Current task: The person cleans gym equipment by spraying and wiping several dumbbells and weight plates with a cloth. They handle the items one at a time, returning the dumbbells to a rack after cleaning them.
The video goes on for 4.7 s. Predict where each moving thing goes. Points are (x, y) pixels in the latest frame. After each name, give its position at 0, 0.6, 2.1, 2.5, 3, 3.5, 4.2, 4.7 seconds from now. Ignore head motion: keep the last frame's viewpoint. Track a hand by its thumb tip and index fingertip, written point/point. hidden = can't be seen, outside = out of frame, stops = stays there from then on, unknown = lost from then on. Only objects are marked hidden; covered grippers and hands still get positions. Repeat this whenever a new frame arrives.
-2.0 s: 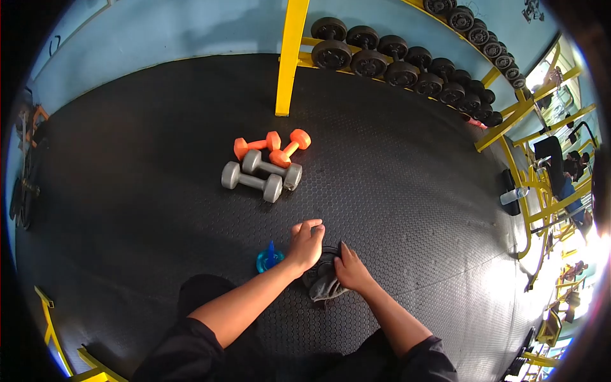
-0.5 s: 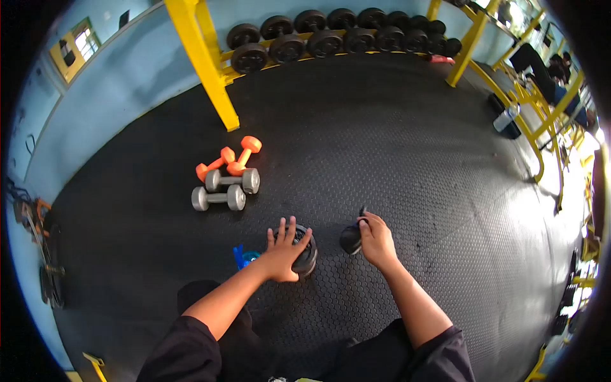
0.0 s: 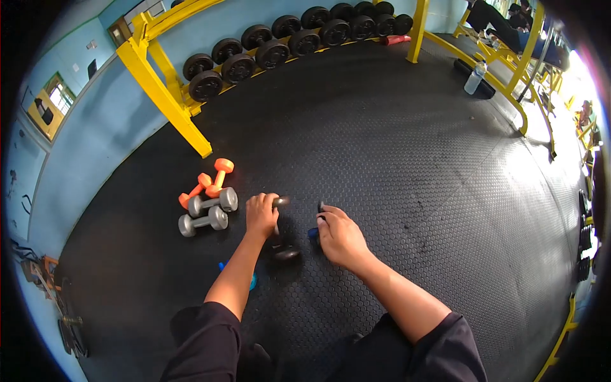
black plate dumbbell: (282, 229) (274, 222) (271, 266) (271, 266) (271, 266) (271, 266) (271, 266) (262, 269)
blue spray bottle: (246, 280) (246, 280) (246, 280) (245, 281) (229, 310) (234, 294) (244, 270) (250, 248)
gray and blue cloth: (316, 225) (314, 208) (311, 238) (307, 242) (309, 241) (305, 238) (273, 253) (264, 256)
left hand: (279, 211)/(278, 199) (296, 254)/(286, 238) (217, 286)/(212, 251) (249, 280)/(236, 255) (238, 301)/(243, 286) (236, 290)/(236, 271) (232, 285)/(227, 263) (248, 254)/(249, 244)
right hand: (323, 220)/(324, 219) (315, 218)/(318, 218) (303, 199)/(303, 198) (293, 203)/(295, 202) (291, 201)/(293, 201) (290, 201)/(294, 202) (257, 280)/(244, 258) (276, 303)/(255, 289)

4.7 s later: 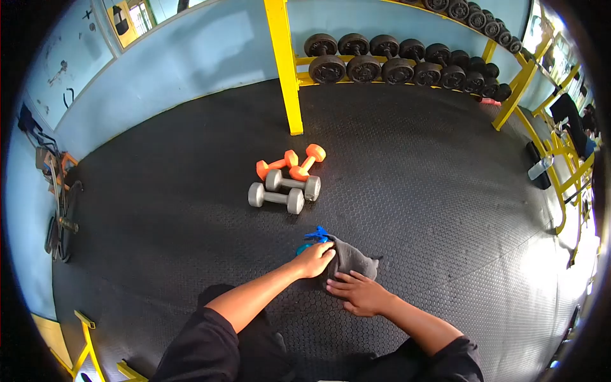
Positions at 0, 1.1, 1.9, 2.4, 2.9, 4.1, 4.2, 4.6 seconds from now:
black plate dumbbell: (331, 269) (340, 269) (340, 269) hidden hidden (324, 261) (331, 261) (344, 269)
gray and blue cloth: (351, 261) (359, 261) (359, 265) (349, 262) hidden (327, 279) (331, 280) (337, 298)
left hand: (333, 252)/(333, 243) (345, 247)/(328, 224) (342, 238)/(324, 214) (341, 233)/(331, 214) (368, 216)/(367, 209) (347, 227)/(343, 236) (348, 232)/(346, 239) (356, 248)/(348, 250)
right hand: (344, 306)/(329, 288) (347, 294)/(340, 272) (350, 293)/(355, 269) (304, 279)/(305, 265) (293, 317)/(293, 311) (341, 250)/(352, 243) (351, 257)/(363, 251) (354, 296)/(348, 300)

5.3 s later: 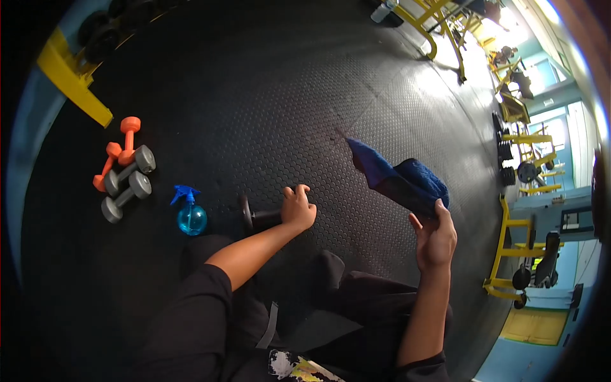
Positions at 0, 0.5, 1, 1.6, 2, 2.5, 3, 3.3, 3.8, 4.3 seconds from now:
gray and blue cloth: (401, 181) (311, 206) (295, 203) (300, 233) (233, 200) (251, 212) (246, 197) (247, 189) (261, 226) (274, 229)
left hand: (312, 205)/(306, 188) (243, 199)/(241, 197) (240, 193)/(242, 191) (236, 187)/(240, 184) (217, 197)/(244, 194) (221, 191)/(248, 192) (224, 207)/(240, 203) (231, 202)/(245, 199) (233, 195)/(245, 196) (232, 193)/(240, 192)
right hand: (441, 203)/(426, 199) (302, 224)/(308, 218) (280, 184)/(290, 186) (291, 252)/(293, 242) (230, 202)/(237, 191) (240, 229)/(242, 211) (239, 221)/(251, 201) (232, 182)/(243, 194) (255, 232)/(254, 226) (286, 226)/(285, 229)

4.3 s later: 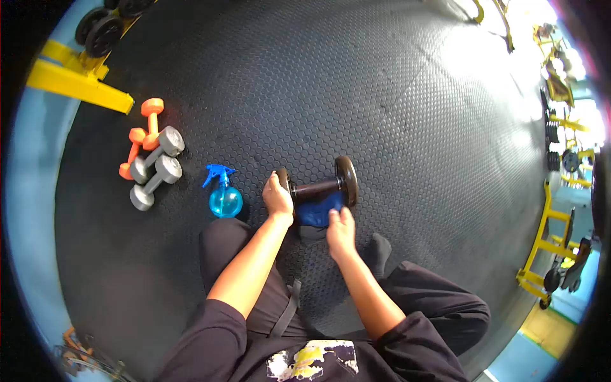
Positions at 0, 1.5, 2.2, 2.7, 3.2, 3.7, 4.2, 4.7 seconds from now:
black plate dumbbell: (316, 189) hidden (316, 182) (322, 186) (311, 198) (321, 204) hidden hidden
gray and blue cloth: (318, 213) (360, 200) (313, 175) (310, 179) (314, 224) stops
right hand: (332, 209)/(330, 211) (328, 219)/(325, 207) (313, 189)/(310, 176) (304, 214)/(297, 189) (318, 217)/(316, 196) (315, 204)/(313, 196) unknown

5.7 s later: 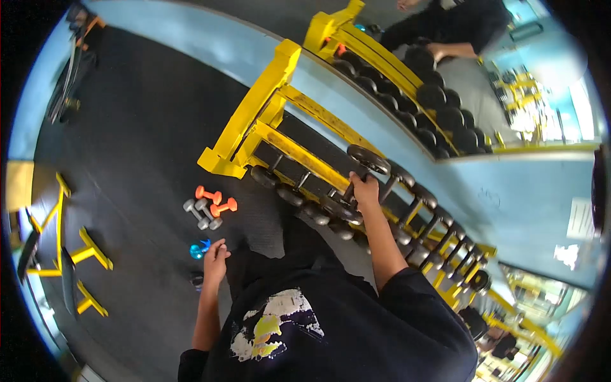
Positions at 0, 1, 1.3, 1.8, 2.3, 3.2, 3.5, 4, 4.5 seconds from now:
black plate dumbbell: (356, 185) (356, 168) (353, 169) (352, 169) (352, 169) hidden hidden hidden hidden
gray and blue cloth: (198, 281) (198, 281) (198, 281) (198, 281) (198, 281) (198, 281) (198, 281) (201, 282) (212, 286)
gray dumbbell: (196, 214) (196, 214) (196, 214) (196, 214) (196, 214) (196, 214) (196, 214) (198, 215) (195, 226)
left hand: (224, 246)/(224, 241) (240, 271)/(238, 267) (224, 306)/(223, 301) (192, 313)/(192, 308) (138, 292)/(140, 288) (113, 226)/(116, 223) (142, 228)/(146, 223) (195, 220)/(203, 216) (195, 233)/(199, 228)
right hand: (353, 171)/(356, 178) (348, 162)/(363, 164) (340, 170)/(358, 166) (283, 273)/(289, 276) (194, 236)/(197, 235) (171, 298)/(172, 298) (177, 300)/(179, 301) (198, 287)/(205, 291) (205, 295)/(209, 292)

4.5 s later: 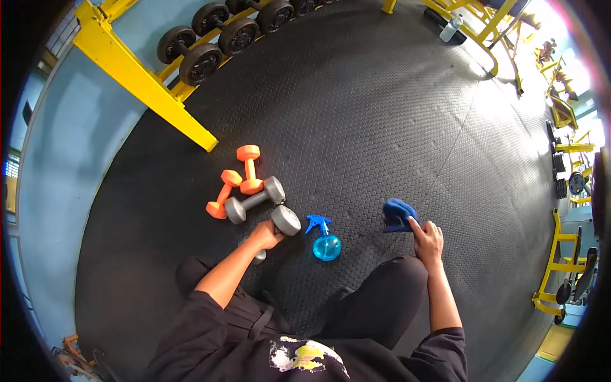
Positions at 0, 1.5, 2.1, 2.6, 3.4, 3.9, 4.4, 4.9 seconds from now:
gray and blue cloth: (399, 216) (307, 238) (303, 225) (332, 201) (300, 257) (292, 192) (282, 214) (310, 215)
gray dumbbell: (271, 235) (283, 244) (297, 236) (280, 195) (275, 197) (254, 190) (266, 190) (287, 176)
left hand: (283, 237)/(277, 228) (304, 248)/(302, 239) (314, 232)/(312, 220) (282, 174)/(280, 181) (265, 176)/(265, 187) (248, 175)/(249, 182) (257, 173)/(259, 180) (247, 207)/(257, 168)
right hand: (417, 236)/(412, 222) (303, 228)/(301, 211) (303, 215)/(304, 190) (372, 198)/(359, 184) (326, 195)/(301, 196) (271, 224)/(258, 213) (271, 218)/(291, 175) (332, 181)/(328, 155)

